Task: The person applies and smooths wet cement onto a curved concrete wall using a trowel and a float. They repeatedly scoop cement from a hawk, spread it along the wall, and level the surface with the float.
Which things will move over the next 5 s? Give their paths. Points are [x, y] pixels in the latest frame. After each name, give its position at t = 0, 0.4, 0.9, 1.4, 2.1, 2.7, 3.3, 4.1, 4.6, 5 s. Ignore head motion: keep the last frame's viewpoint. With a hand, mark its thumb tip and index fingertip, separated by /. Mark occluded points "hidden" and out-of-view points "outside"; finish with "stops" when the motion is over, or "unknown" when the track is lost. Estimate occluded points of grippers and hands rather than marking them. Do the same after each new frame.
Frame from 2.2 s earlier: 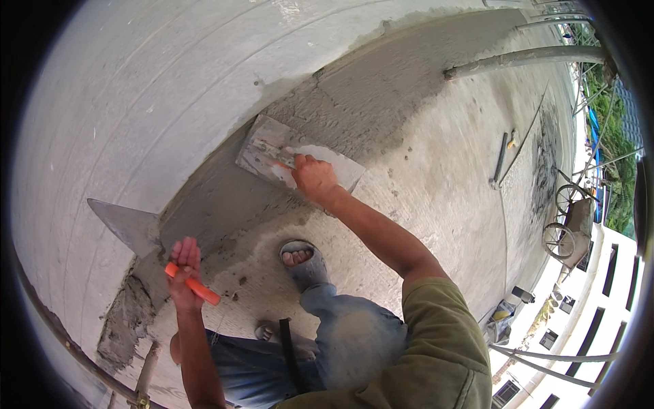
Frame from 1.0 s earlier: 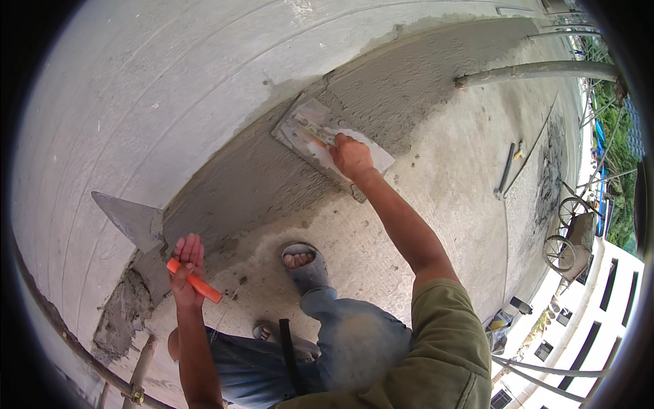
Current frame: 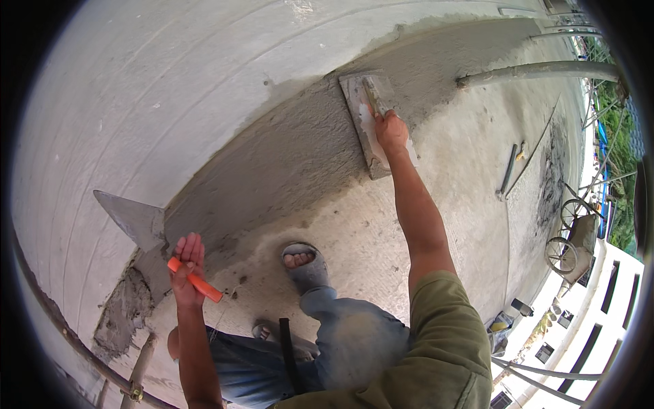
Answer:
rectangular cement float: [377, 123] [358, 134] [349, 132] [375, 120] [342, 143] [380, 121] [376, 114] [311, 157] [274, 193] [260, 210]
pointed trowel with orange handle: [150, 236] [149, 238] [151, 238] [149, 239] [154, 233] [154, 232] [152, 235] [143, 252] [144, 250] [157, 250]
right hand: [377, 115]/[386, 121] [359, 129]/[370, 134] [349, 128]/[360, 130] [378, 112]/[387, 116] [342, 137]/[353, 140] [384, 118]/[393, 122] [383, 108]/[392, 110] [310, 153]/[321, 153] [277, 194]/[288, 189] [269, 199]/[261, 207]

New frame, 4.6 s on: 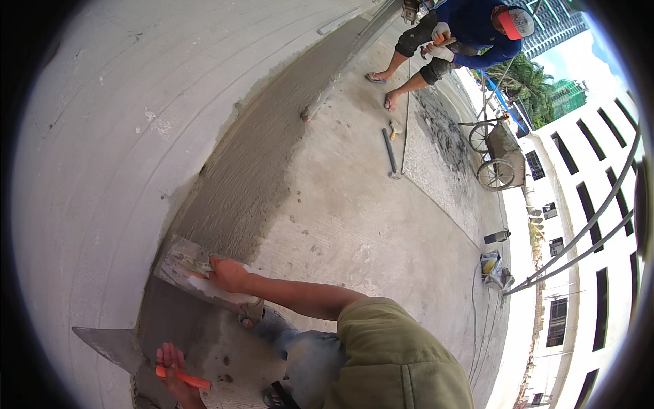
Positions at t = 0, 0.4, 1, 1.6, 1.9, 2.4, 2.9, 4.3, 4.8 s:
rectangular cement float: [207, 276] [202, 291] [170, 371] [179, 402] [179, 373] [249, 222] [263, 168] [241, 204] [256, 184]
pointed trowel with orange handle: [133, 358] [142, 351] outside outside outside [114, 397] [111, 388] [109, 382] [113, 387]
left hand: [171, 366]/[159, 348] [181, 362]/[180, 361] outside outside outside outside [133, 401]/[150, 403] stops
right hand: [210, 275]/[216, 268] [203, 278]/[202, 289] [156, 365]/[159, 374] [161, 396]/[165, 393] [171, 364]/[176, 361] [255, 216]/[258, 209] [266, 157]/[269, 151] [240, 200]/[243, 195] [255, 176]/[259, 171]

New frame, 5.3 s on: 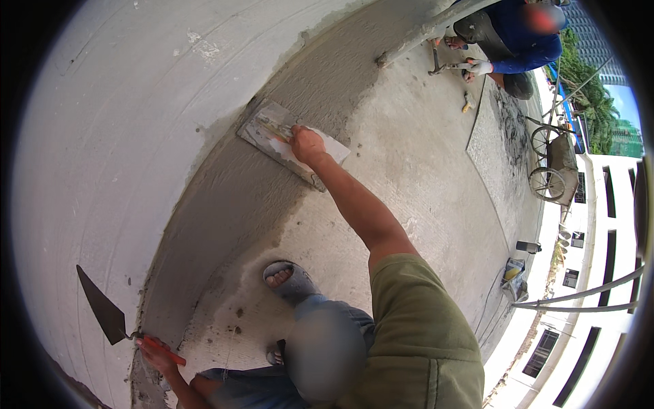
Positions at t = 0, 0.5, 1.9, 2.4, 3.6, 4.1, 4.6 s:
rectangular cement float: [291, 144] [272, 176] [302, 190] [314, 137] [276, 164] [250, 198] [246, 216]
pointed trowel with orange handle: [116, 327] [114, 301] [115, 291] [114, 300] [114, 321] [115, 340] [115, 351]
left hand: [137, 338]/[150, 337] [134, 316]/[147, 316] [133, 308]/[147, 306] [133, 314]/[148, 313] [133, 334]/[148, 330] [135, 350]/[149, 344] [135, 359]/[148, 351]
right hand: [290, 139]/[296, 135] [274, 176]/[278, 169] [312, 187]/[319, 181] [318, 131]/[326, 128] [274, 158]/[281, 153] [244, 192]/[252, 185] [245, 210]/[251, 202]

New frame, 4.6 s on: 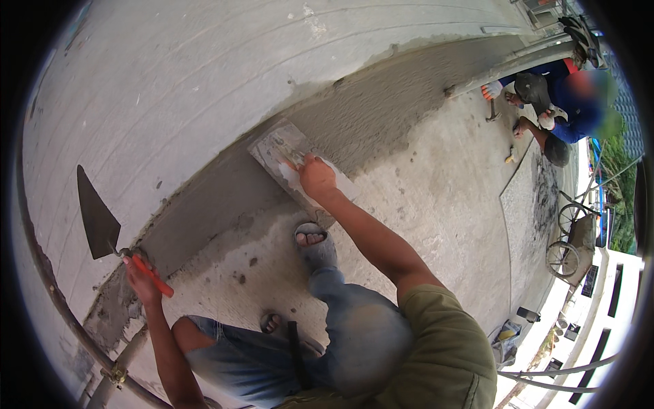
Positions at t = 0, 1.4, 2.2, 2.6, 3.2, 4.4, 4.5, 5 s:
rectangular cement float: [300, 173] [291, 181] [330, 150] [316, 159] [276, 187] [325, 157] [340, 146] [353, 132]
pointed trowel with orange handle: [107, 239] [103, 252] [100, 261] [98, 270] [98, 283] [98, 267] [99, 262] [103, 248]
left hand: [124, 257]/[142, 259] [120, 270]/[139, 269] [118, 279]/[136, 277] [117, 286]/[135, 284] [115, 298]/[133, 293] [116, 283]/[132, 282] [117, 280]/[133, 279] [120, 267]/[136, 270]
right hand: [302, 166]/[309, 163] [286, 175]/[293, 170] [331, 140]/[339, 139] [315, 147]/[322, 145] [270, 182]/[276, 174] [328, 147]/[337, 147] [340, 138]/[349, 137] [354, 124]/[360, 122]

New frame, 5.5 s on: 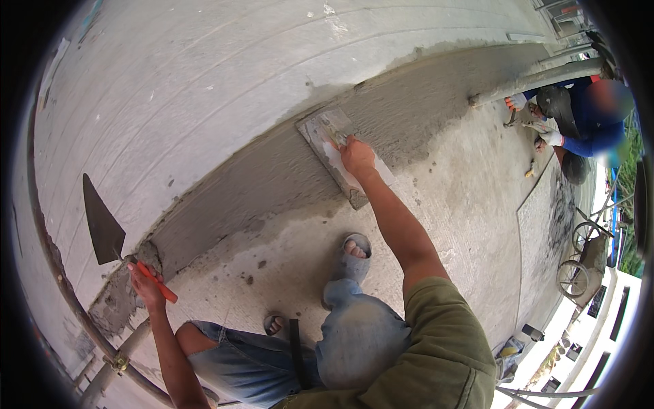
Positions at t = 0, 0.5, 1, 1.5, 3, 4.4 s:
rectangular cement float: [343, 155] [302, 180] [284, 196] [355, 156] [277, 198] [391, 134]
pointed trowel with orange handle: [111, 245] [106, 274] [105, 285] [107, 279] [105, 297] [113, 243]
left hand: [128, 264]/[145, 266] [123, 289]/[140, 287] [121, 298]/[138, 294] [123, 293]/[139, 290] [122, 309]/[137, 304] [128, 259]/[144, 263]
right hand: [342, 146]/[350, 144] [297, 172]/[307, 166] [283, 193]/[290, 185] [357, 147]/[365, 146] [273, 193]/[278, 186] [393, 129]/[400, 128]

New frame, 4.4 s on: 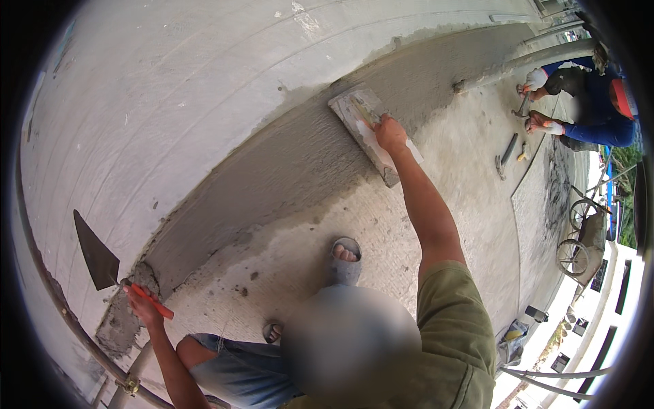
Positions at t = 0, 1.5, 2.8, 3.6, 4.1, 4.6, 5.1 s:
rectangular cement float: [373, 131] [325, 158] [348, 139] [384, 131] [391, 113] [396, 108] [374, 129]
pointed trowel with orange handle: [108, 272] [110, 273] [107, 286] [107, 270] [110, 260] [110, 260] [112, 254]
left hand: [124, 286]/[140, 287] [126, 288]/[141, 288] [123, 300]/[139, 299] [124, 283]/[140, 285] [124, 274]/[140, 277] [125, 272]/[140, 276] [127, 269]/[142, 273]
right hand: [374, 125]/[383, 124] [321, 149]/[330, 144] [348, 131]/[353, 128] [390, 121]/[397, 121] [396, 102]/[403, 101] [399, 99]/[404, 95] [374, 121]/[380, 118]

